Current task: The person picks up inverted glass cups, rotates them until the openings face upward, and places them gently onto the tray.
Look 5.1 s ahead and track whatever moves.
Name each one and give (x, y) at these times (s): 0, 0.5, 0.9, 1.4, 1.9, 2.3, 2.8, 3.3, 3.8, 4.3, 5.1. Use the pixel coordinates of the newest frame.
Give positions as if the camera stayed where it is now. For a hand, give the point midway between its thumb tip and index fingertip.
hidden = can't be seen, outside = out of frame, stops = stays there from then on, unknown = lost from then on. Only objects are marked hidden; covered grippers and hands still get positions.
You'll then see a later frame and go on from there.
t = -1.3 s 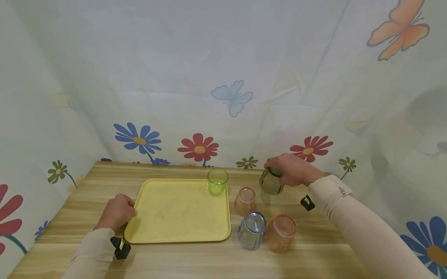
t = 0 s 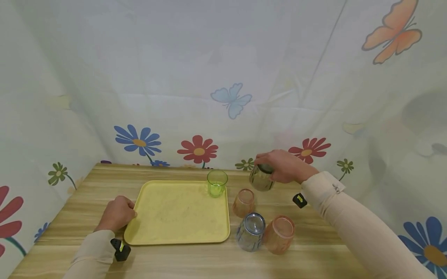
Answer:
dark green glass cup: (262, 177) (257, 176) (253, 175) (248, 176) (242, 177) (234, 178) (228, 179) (223, 180) (216, 181) (211, 181) (206, 183)
right hand: (257, 169) (253, 167) (250, 167) (244, 168) (238, 168) (231, 169) (226, 170) (221, 171) (214, 171) (209, 172) (207, 173)

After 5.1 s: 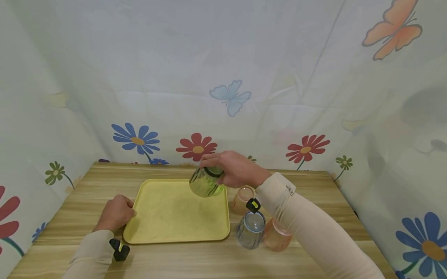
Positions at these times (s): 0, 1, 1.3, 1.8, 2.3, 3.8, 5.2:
dark green glass cup: (205, 181) (197, 184) (195, 185) (191, 185) (187, 187) (181, 182) (178, 178)
left hand: (132, 208) (132, 209) (132, 209) (132, 209) (132, 209) (159, 176) (165, 175)
right hand: (206, 172) (199, 175) (197, 175) (192, 175) (189, 178) (183, 176) (185, 172)

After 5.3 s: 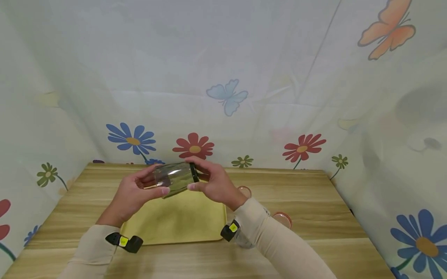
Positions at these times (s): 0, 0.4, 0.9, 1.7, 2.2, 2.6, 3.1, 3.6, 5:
dark green glass cup: (175, 178) (175, 178) (175, 181) (173, 179) (175, 180) (181, 180) (185, 176) stops
left hand: (162, 175) (162, 174) (167, 176) (173, 178) (176, 178) (173, 173) (171, 165) (174, 164) (176, 168)
right hand: (182, 172) (182, 173) (177, 179) (169, 186) (171, 188) (175, 176) (181, 166) (182, 167) (184, 171)

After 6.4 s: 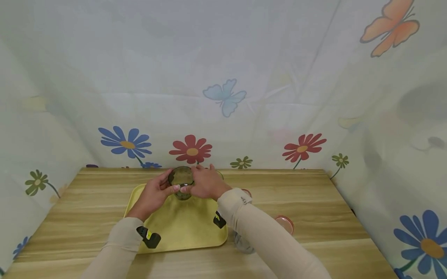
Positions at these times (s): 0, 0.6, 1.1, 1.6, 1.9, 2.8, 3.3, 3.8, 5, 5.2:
small pale orange glass cup: (247, 192) (247, 192) (247, 192) (247, 192) (247, 192) (247, 192) (247, 192) (247, 192) (241, 206) (239, 206)
left hand: (173, 175) (173, 176) (174, 177) (173, 177) (172, 180) (154, 200) (142, 208) (126, 214) stops

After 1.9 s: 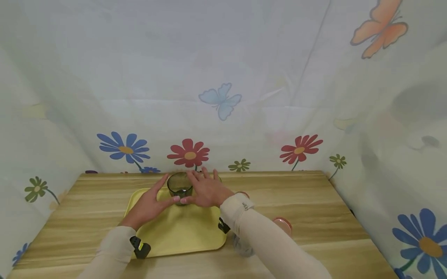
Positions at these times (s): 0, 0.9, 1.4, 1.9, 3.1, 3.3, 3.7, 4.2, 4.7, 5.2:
small pale orange glass cup: (244, 195) (244, 195) (244, 195) (244, 195) (236, 207) (235, 206) (235, 206) (235, 206) (235, 205) (233, 202)
left hand: (170, 183) (152, 204) (140, 212) (125, 218) stops

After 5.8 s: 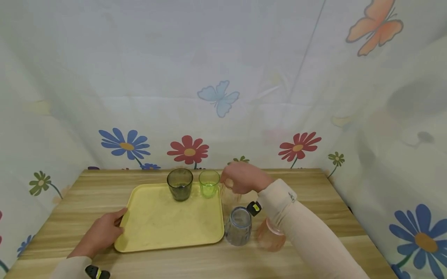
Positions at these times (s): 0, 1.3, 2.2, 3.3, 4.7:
small pale orange glass cup: (230, 193) (206, 191) (190, 194) (174, 199) (163, 197)
left hand: (124, 216) (123, 215) (123, 215) (122, 214) (133, 208)
right hand: (222, 183) (198, 183) (187, 185) (165, 190) (162, 190)

